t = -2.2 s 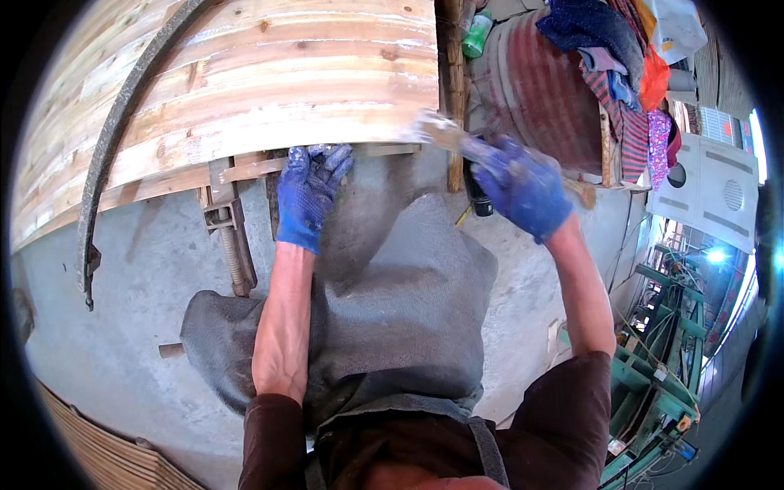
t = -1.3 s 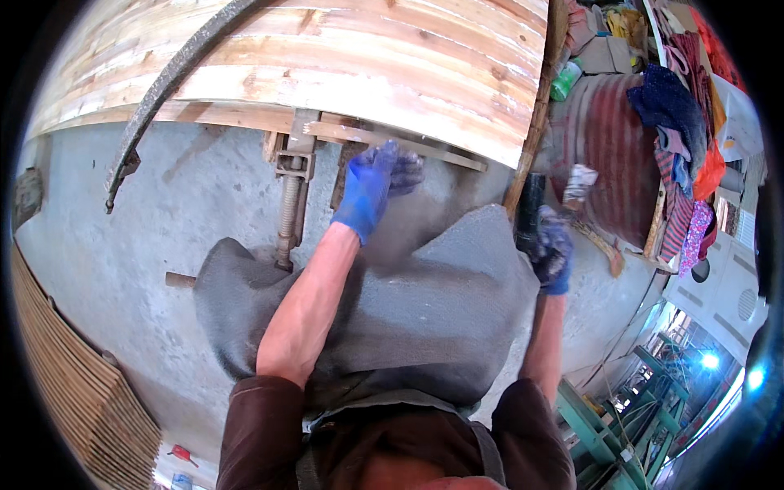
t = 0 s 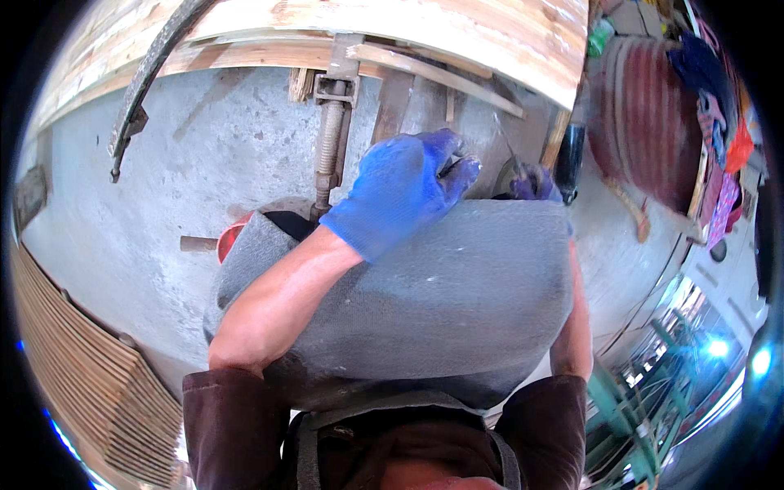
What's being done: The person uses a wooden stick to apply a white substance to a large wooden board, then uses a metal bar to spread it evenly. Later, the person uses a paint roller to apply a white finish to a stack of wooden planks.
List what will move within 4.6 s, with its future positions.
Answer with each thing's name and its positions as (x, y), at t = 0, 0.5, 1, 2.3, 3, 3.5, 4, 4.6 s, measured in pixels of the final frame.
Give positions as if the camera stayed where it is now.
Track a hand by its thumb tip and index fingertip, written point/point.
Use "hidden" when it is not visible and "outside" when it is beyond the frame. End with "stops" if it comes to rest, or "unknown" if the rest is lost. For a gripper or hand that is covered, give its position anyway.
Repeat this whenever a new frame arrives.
metal putty knife: (508, 149) (493, 119) (523, 153) (359, 69) (447, 92) (478, 99) (528, 127) (578, 164)
thin wooden strip: (441, 75) (441, 75) (471, 153) (455, 179) stops
left hand: (469, 170)/(446, 163) (434, 75)/(426, 88) (421, 151)/(425, 155) (481, 68)/(494, 41) (481, 68)/(496, 34) (476, 64)/(492, 31) (477, 67)/(494, 33) (492, 117)/(513, 79)
right hand: (517, 181)/(519, 175) (512, 150)/(499, 146) (546, 182)/(534, 177) (424, 89)/(416, 74) (479, 108)/(456, 97) (507, 117)/(492, 105) (541, 145)/(529, 140) (576, 194)/(566, 187)

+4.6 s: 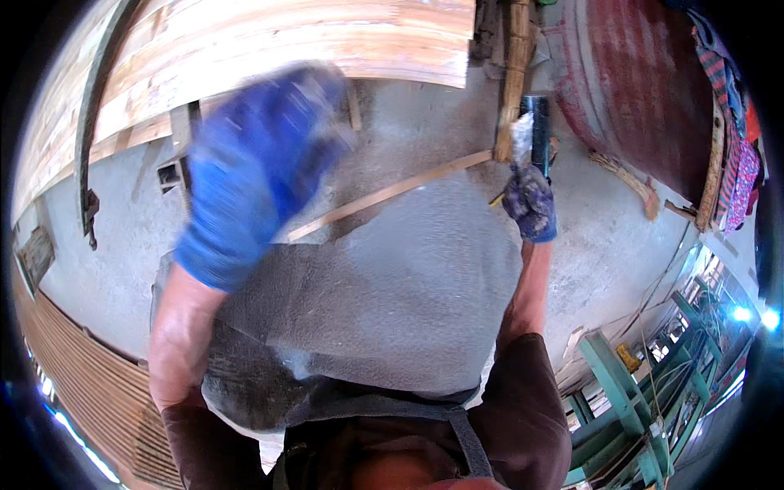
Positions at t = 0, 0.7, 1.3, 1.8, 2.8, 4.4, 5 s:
metal putty knife: (523, 147) (544, 129) (218, 312) (214, 311) (214, 311) (214, 311) hidden
thin wooden strip: (390, 191) (383, 205) (393, 285) (306, 369) (213, 126) outside outside
left hand: (326, 139)/(332, 81) (333, 204)/(351, 209) (374, 290)/(388, 284) (283, 363)/(296, 350) (180, 142)/(206, 138) outside outside
right hand: (528, 186)/(516, 178) (529, 181)/(515, 165) (215, 346)/(220, 322) (230, 403)/(227, 373) (478, 131)/(467, 103) outside (243, 466)/(247, 465)

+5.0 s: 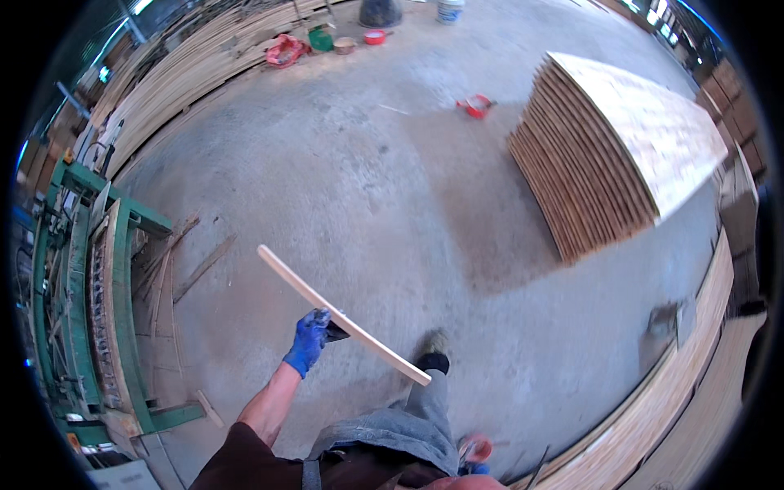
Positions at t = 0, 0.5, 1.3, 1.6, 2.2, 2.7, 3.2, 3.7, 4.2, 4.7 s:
thin wooden strip: (341, 320) (275, 210) (261, 85) (277, 71) (287, 66) (287, 66) (289, 36) (321, 44) (430, 120) (501, 310)
left hand: (326, 317)/(337, 319) (255, 213)/(265, 212) (251, 88)/(256, 87) (265, 72)/(270, 75) (276, 64)/(276, 68) (281, 65)/(281, 70) (288, 34)/(290, 39) (327, 41)/(321, 50) (447, 110)/(441, 119) (519, 298)/(512, 304)
right hand: (466, 446)/(463, 448) (438, 160)/(444, 162) (334, 46)/(335, 46) (338, 56)/(339, 56) (331, 69)/(330, 67) (325, 71)/(326, 71) (298, 44)/(297, 44) (282, 62)/(281, 63) (259, 171)/(257, 172) (284, 409)/(284, 409)

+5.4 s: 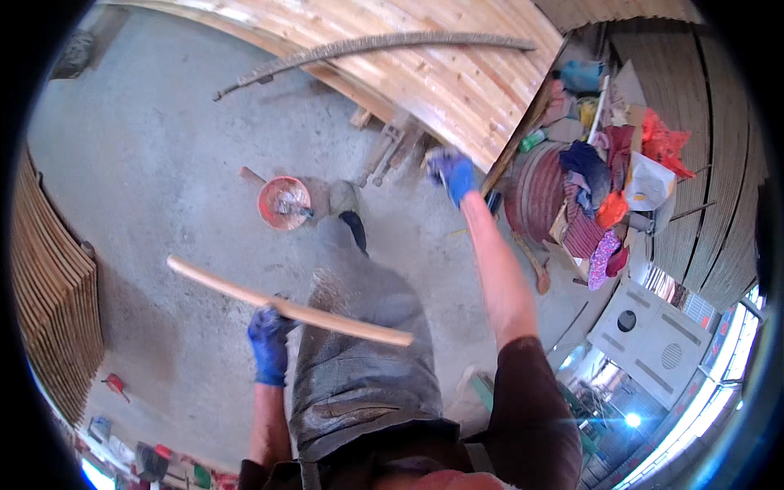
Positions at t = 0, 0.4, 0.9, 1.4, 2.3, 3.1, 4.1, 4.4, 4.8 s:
thin wooden strip: (287, 309) (345, 274) (368, 287) (368, 285) (429, 173) (429, 150) (431, 140) stops
left hand: (271, 312)/(284, 312) (354, 277)/(358, 282) (373, 288)/(380, 294) (372, 286)/(378, 293) (436, 165)/(437, 172) (427, 141)/(426, 148) (415, 129)/(417, 136) stops
right hand: (431, 159)/(432, 161) (404, 112)/(407, 112) (408, 109)/(411, 109) (401, 106)/(403, 105) (518, 226)/(504, 231) (488, 195)/(485, 197) (480, 182)/(473, 184) stops

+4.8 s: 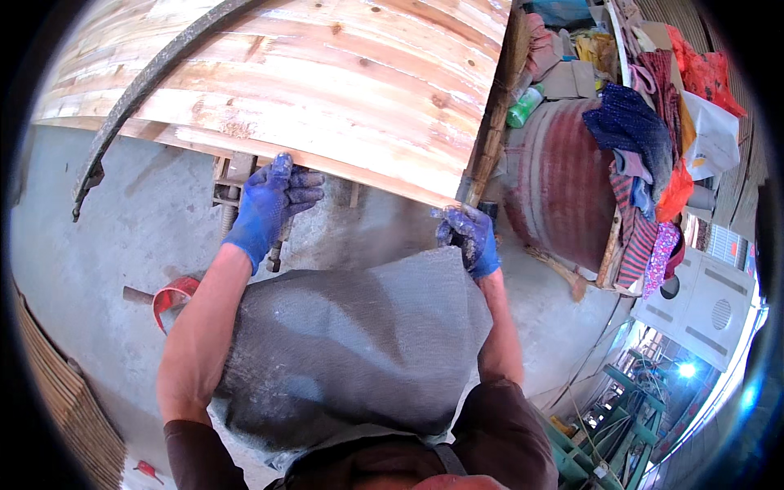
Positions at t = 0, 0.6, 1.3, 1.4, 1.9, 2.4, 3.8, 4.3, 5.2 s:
thin wooden strip: (321, 163) (309, 156) (285, 148) (287, 146) (309, 155) (324, 168) (332, 154) (336, 156) (333, 151)
long metal bar clamp: (208, 22) (208, 22) (192, 47) (197, 47) (252, 67) (231, 58) (319, 100) (340, 87) (333, 91)
left hand: (288, 156)/(305, 165) (302, 154)/(314, 161) (302, 147)/(320, 158) (304, 146)/(321, 158) (301, 147)/(318, 155) (301, 154)/(315, 160) (314, 149)/(315, 150) (318, 155)/(315, 152) (322, 170)/(326, 159)
right hand: (451, 211)/(441, 216) (480, 172)/(478, 156) (200, 50)/(197, 42) (203, 55)/(201, 46) (231, 87)/(235, 70) (219, 107)/(201, 80) (337, 100)/(306, 93) (361, 83)/(332, 74) (365, 63)/(330, 57)

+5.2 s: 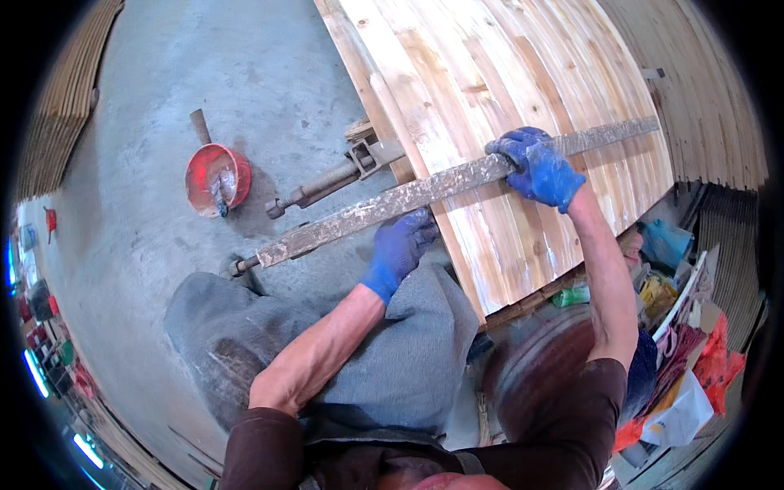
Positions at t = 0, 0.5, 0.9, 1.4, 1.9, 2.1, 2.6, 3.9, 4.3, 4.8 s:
thin wooden strip: (435, 208) (438, 200) (429, 208) (433, 203) (417, 205) (413, 211) (419, 212) (424, 206) stops
long metal bar clamp: (478, 173) (504, 161) (486, 157) (491, 164) (488, 183) (530, 192) (558, 212) (540, 253) (540, 253) (572, 244)
left hand: (417, 215)/(425, 209) (409, 177)/(398, 168) (412, 156)/(393, 177) (433, 143)/(413, 167) (416, 132)/(387, 168) (414, 135)/(381, 163) (416, 135)/(396, 166) (410, 144)/(404, 172) (406, 141)/(396, 167) (412, 138)/(406, 162)
right hand: (513, 174)/(496, 147) (525, 161)/(514, 143) (516, 153)/(509, 132) (424, 231)/(462, 220) (355, 255)/(365, 265) (378, 289)/(386, 297) (464, 258)/(453, 271) (478, 297)/(478, 291) (401, 345)/(412, 341) (420, 297)/(414, 291)

